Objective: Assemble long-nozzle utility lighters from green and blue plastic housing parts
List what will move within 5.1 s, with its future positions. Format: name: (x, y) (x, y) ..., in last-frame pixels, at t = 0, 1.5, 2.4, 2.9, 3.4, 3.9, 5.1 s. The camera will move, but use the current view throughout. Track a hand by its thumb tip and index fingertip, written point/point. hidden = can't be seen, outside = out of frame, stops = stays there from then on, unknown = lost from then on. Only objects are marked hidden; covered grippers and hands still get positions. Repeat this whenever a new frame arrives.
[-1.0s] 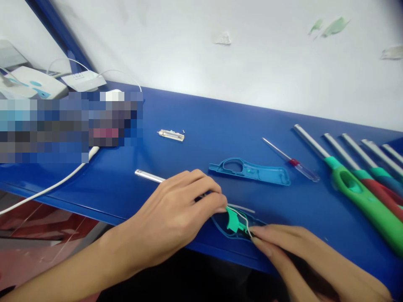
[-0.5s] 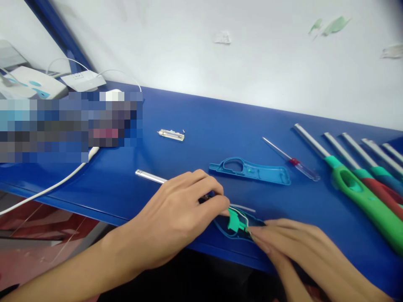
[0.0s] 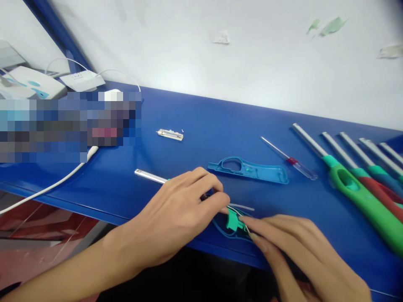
open blue lighter body with green trigger and metal nozzle: (233, 221) (238, 227) (238, 229) (238, 228) (239, 228) stops
left hand: (215, 201)/(221, 210) (215, 203)/(225, 217) (214, 203)/(225, 216) (217, 205)/(226, 213) (209, 204)/(225, 215) (210, 204)/(222, 216) (196, 206)/(230, 216)

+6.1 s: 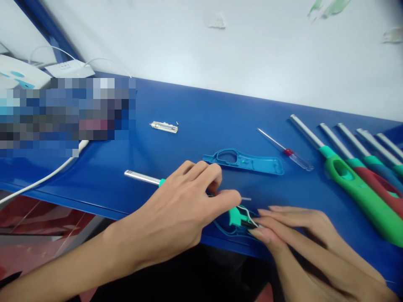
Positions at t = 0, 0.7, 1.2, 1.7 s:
left hand: (193, 196)/(221, 208) (192, 196)/(217, 209) (207, 193)/(215, 208) (211, 194)/(225, 199)
right hand: (261, 223)/(255, 225) (257, 224)/(255, 226) (258, 234)/(251, 231) (256, 229)/(254, 227)

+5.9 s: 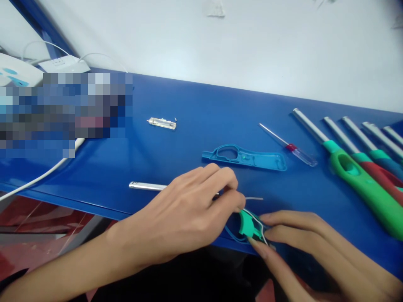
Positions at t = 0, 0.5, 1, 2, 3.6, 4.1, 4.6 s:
left hand: (236, 198)/(234, 208) (238, 200)/(236, 210) (236, 200)/(234, 209) (248, 229)/(230, 216) (194, 202)/(205, 199) (196, 196)/(209, 202) (179, 194)/(212, 201)

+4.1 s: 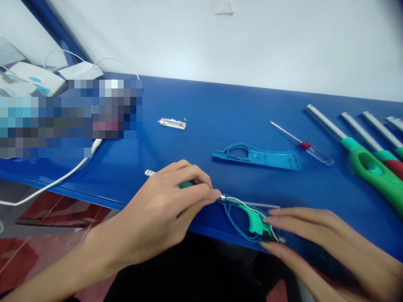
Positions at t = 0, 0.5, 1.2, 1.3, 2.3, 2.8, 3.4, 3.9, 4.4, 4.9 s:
open blue lighter body with green trigger and metal nozzle: (255, 222) (256, 223) (256, 214) (256, 214) (255, 214) (257, 215) (239, 200) (238, 196) stops
small clear gas canister: (173, 123) (173, 123) (173, 123) (173, 123) (173, 123) (173, 123) (173, 123) (171, 126) (214, 108) (231, 126)
left hand: (209, 194)/(222, 200) (192, 192)/(224, 199) (219, 195)/(227, 201) (213, 192)/(239, 197) (202, 200)/(245, 202) (204, 197)/(246, 200) (201, 186)/(233, 189) (206, 183)/(232, 186) (204, 170)/(222, 168) (172, 121)/(172, 123)

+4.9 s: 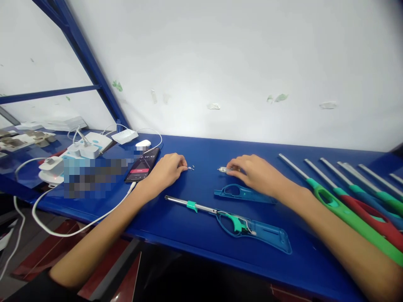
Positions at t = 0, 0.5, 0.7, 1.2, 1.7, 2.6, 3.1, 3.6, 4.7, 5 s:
small clear gas canister: (228, 170) (228, 174) (227, 174) (227, 174) (223, 171) (221, 172) (220, 172) (220, 172) (213, 175) (212, 175)
tiny pale valve piece: (191, 167) (191, 167) (191, 167) (191, 167) (191, 167) (191, 167) (191, 167) hidden (199, 165) (204, 169)
left hand: (185, 168)/(185, 169) (182, 167)/(184, 171) (181, 167)/(183, 171) (181, 167)/(183, 172) (182, 168)/(184, 173) (181, 169)/(183, 173) (182, 167)/(184, 171) (198, 163)/(198, 157) (200, 166)/(199, 164) (202, 167)/(201, 168)
right hand: (228, 171)/(228, 172) (229, 173)/(227, 175) (229, 173)/(227, 175) (229, 174)/(227, 176) (227, 171)/(219, 174) (227, 172)/(219, 174) (227, 172)/(219, 174) (225, 173)/(218, 174) (216, 182)/(214, 180) (215, 183)/(214, 179)

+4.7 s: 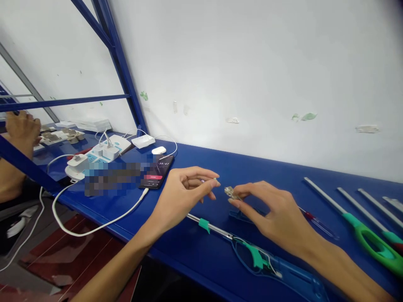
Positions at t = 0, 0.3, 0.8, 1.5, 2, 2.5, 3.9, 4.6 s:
tiny pale valve piece: (217, 180) (221, 185) (225, 187) (226, 188) (225, 187) (223, 186) hidden hidden
left hand: (219, 182)/(218, 178) (222, 183)/(220, 184) (223, 189)/(227, 189) (214, 195)/(228, 194) (217, 192)/(227, 192) (214, 190)/(225, 190) (228, 196)/(234, 196) (223, 188)/(227, 188)

